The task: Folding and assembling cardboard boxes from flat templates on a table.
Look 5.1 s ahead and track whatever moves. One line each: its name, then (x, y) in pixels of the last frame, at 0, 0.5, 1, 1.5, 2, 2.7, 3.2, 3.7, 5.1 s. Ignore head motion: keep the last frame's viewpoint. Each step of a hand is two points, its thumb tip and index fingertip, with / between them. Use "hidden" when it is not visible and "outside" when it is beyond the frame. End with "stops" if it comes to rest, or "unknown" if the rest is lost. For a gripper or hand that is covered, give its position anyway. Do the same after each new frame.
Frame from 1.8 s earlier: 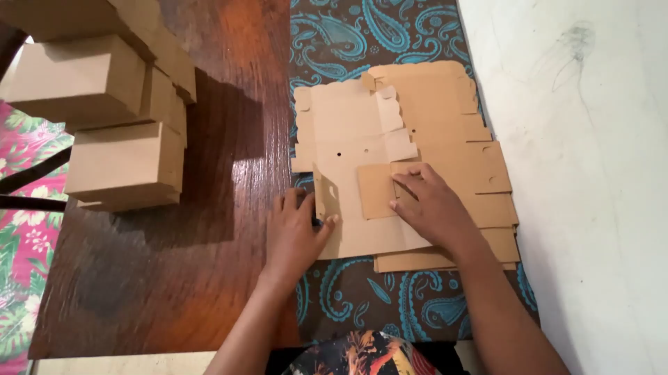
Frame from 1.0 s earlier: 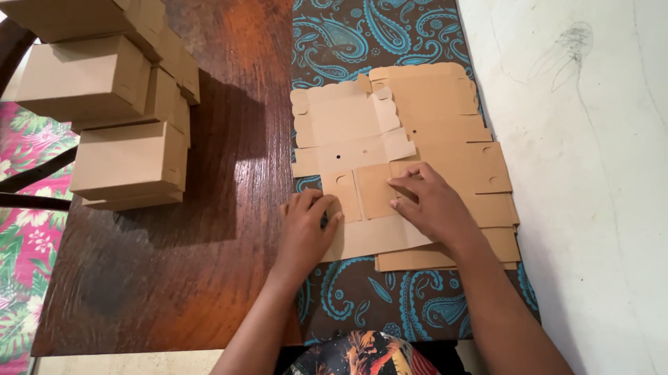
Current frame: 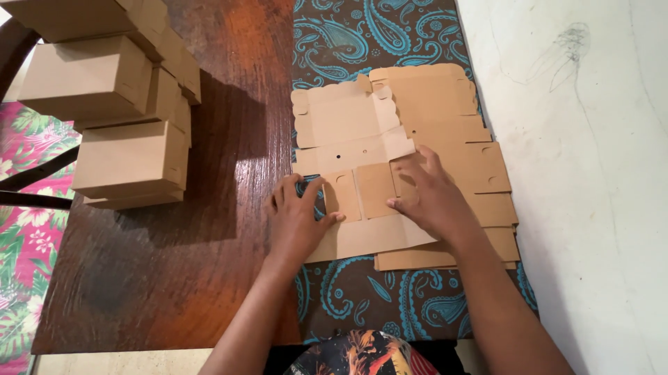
brown cardboard box template: (355, 173) (355, 173) (354, 173) (354, 172) (353, 174) (356, 204) stops
left hand: (339, 220)/(322, 184) (341, 218)/(326, 161) (340, 221)/(332, 172) (340, 218)/(331, 173) (340, 221)/(335, 175) (345, 253)/(341, 203) (334, 180)/(337, 171) (331, 174)/(322, 162) (320, 179)/(313, 157)
right hand: (391, 206)/(397, 171) (391, 206)/(389, 154) (394, 204)/(381, 158) (391, 205)/(377, 147) (388, 180)/(382, 161) (386, 159)/(393, 123) (376, 160)/(369, 158) (378, 159)/(377, 146) (383, 168)/(378, 146)

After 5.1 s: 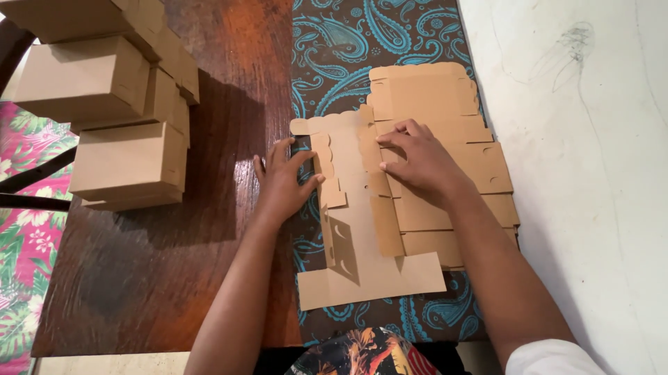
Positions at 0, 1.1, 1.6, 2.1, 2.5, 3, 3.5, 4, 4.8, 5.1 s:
left hand: (321, 179)/(314, 157) (324, 180)/(318, 135) (322, 177)/(318, 134) (325, 177)/(317, 141) (324, 179)/(321, 149) (326, 179)/(321, 151) (325, 176)/(316, 144) (326, 177)/(314, 155) (325, 176)/(320, 155) (325, 176)/(323, 160)
right hand: (384, 168)/(380, 146) (376, 171)/(364, 125) (368, 125)/(358, 111) (369, 124)/(363, 124) (373, 132)/(370, 130) (365, 138)/(367, 136) (365, 138)/(370, 131) (366, 138)/(372, 132) (367, 140)/(367, 124) (367, 139)/(367, 123)

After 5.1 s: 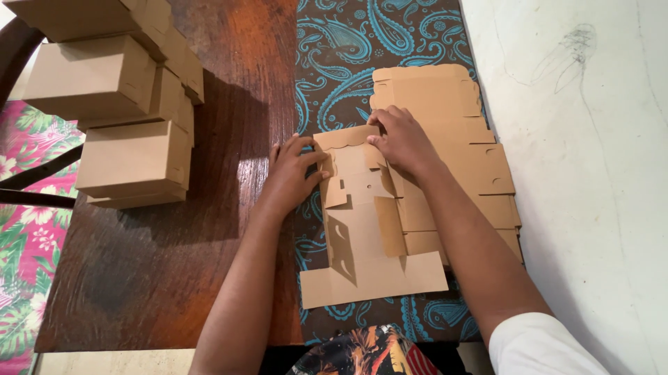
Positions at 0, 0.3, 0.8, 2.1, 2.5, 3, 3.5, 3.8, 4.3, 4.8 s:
brown cardboard box template: (358, 208) (359, 208) (359, 209) (358, 207) (360, 207) (364, 206) (354, 186) stops
left hand: (329, 176)/(326, 160) (327, 177)/(327, 162) (328, 177)/(328, 162) (328, 163)/(323, 143) (307, 177)/(302, 168) (322, 294)/(315, 258) (339, 272)/(326, 255) (350, 288)/(342, 258) (343, 281)/(343, 258) (348, 283)/(348, 264)
right hand: (370, 139)/(370, 124) (371, 140)/(371, 124) (370, 142)/(371, 125) (376, 124)/(367, 110) (380, 131)/(377, 105) (413, 269)/(425, 234) (388, 259)/(395, 239) (396, 285)/(391, 252) (398, 280)/(384, 255) (399, 270)/(385, 257)

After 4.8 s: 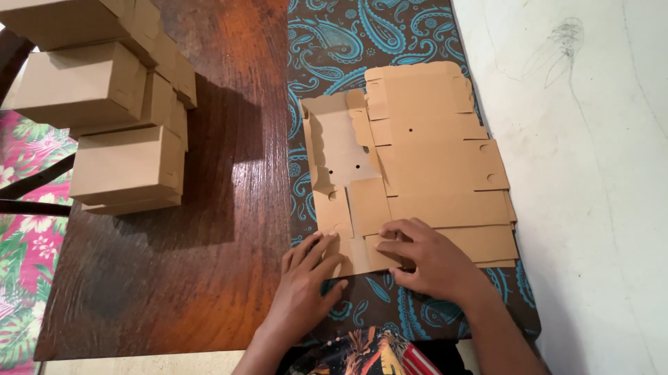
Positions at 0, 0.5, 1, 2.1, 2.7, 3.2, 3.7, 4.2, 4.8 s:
brown cardboard box template: (349, 184) (348, 183) (348, 185) (348, 202) stops
left hand: (343, 282)/(343, 262) (333, 264)/(341, 249) (329, 268)/(341, 253) (336, 265)/(336, 242) (335, 264)/(335, 239) (334, 263)/(335, 238) (337, 262)/(333, 237) (340, 261)/(325, 213) (348, 268)/(325, 213)
right hand: (394, 267)/(380, 255) (392, 255)/(383, 238) (390, 259)/(377, 245) (382, 249)/(383, 237) (382, 246)/(381, 234) (383, 246)/(384, 235) (383, 246)/(384, 237) (380, 250)/(383, 195) (379, 253)/(376, 209)

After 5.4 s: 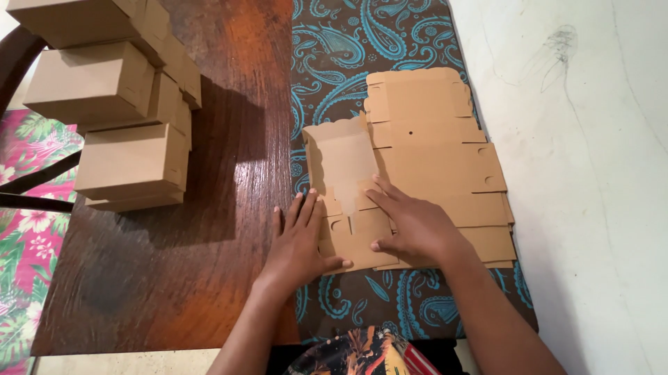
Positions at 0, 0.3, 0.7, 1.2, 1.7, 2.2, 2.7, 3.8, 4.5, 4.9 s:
brown cardboard box template: (348, 201) (347, 201) (349, 201) (350, 204) (352, 207) (353, 215) (351, 214) stops
left hand: (347, 266)/(321, 203) (349, 264)/(321, 206) (349, 266)/(332, 224) (341, 271)/(339, 235) (324, 255)/(338, 233) (334, 263)/(340, 257) (335, 250)/(332, 237) (334, 239)/(323, 241) (333, 236)/(316, 205) (339, 237)/(308, 179)
right hand: (375, 249)/(369, 194) (375, 250)/(371, 199) (376, 249)/(367, 221) (382, 273)/(365, 239) (399, 248)/(374, 234) (398, 250)/(382, 252) (387, 243)/(383, 241) (375, 232)/(401, 232) (375, 213)/(368, 193) (371, 216)/(376, 174)

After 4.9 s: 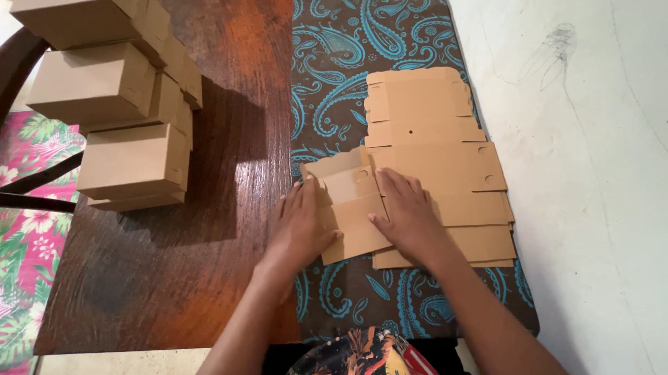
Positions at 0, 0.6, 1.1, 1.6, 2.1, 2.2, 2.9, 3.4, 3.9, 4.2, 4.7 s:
left hand: (340, 235)/(309, 178) (345, 232)/(335, 187) (345, 233)/(336, 187) (345, 232)/(336, 188) (346, 229)/(332, 183) (348, 228)/(329, 183) (347, 222)/(326, 185) (351, 227)/(337, 199) (353, 230)/(341, 236) (340, 235)/(353, 237) (349, 260)/(362, 256)
right hand: (371, 215)/(377, 173) (373, 171)/(363, 166) (368, 166)/(360, 149) (368, 169)/(361, 163) (369, 184)/(367, 180) (367, 181)/(366, 178) (371, 182)/(365, 181) (374, 189)/(378, 172) (375, 181)/(382, 173) (378, 173)/(382, 178) (391, 213)/(391, 212)

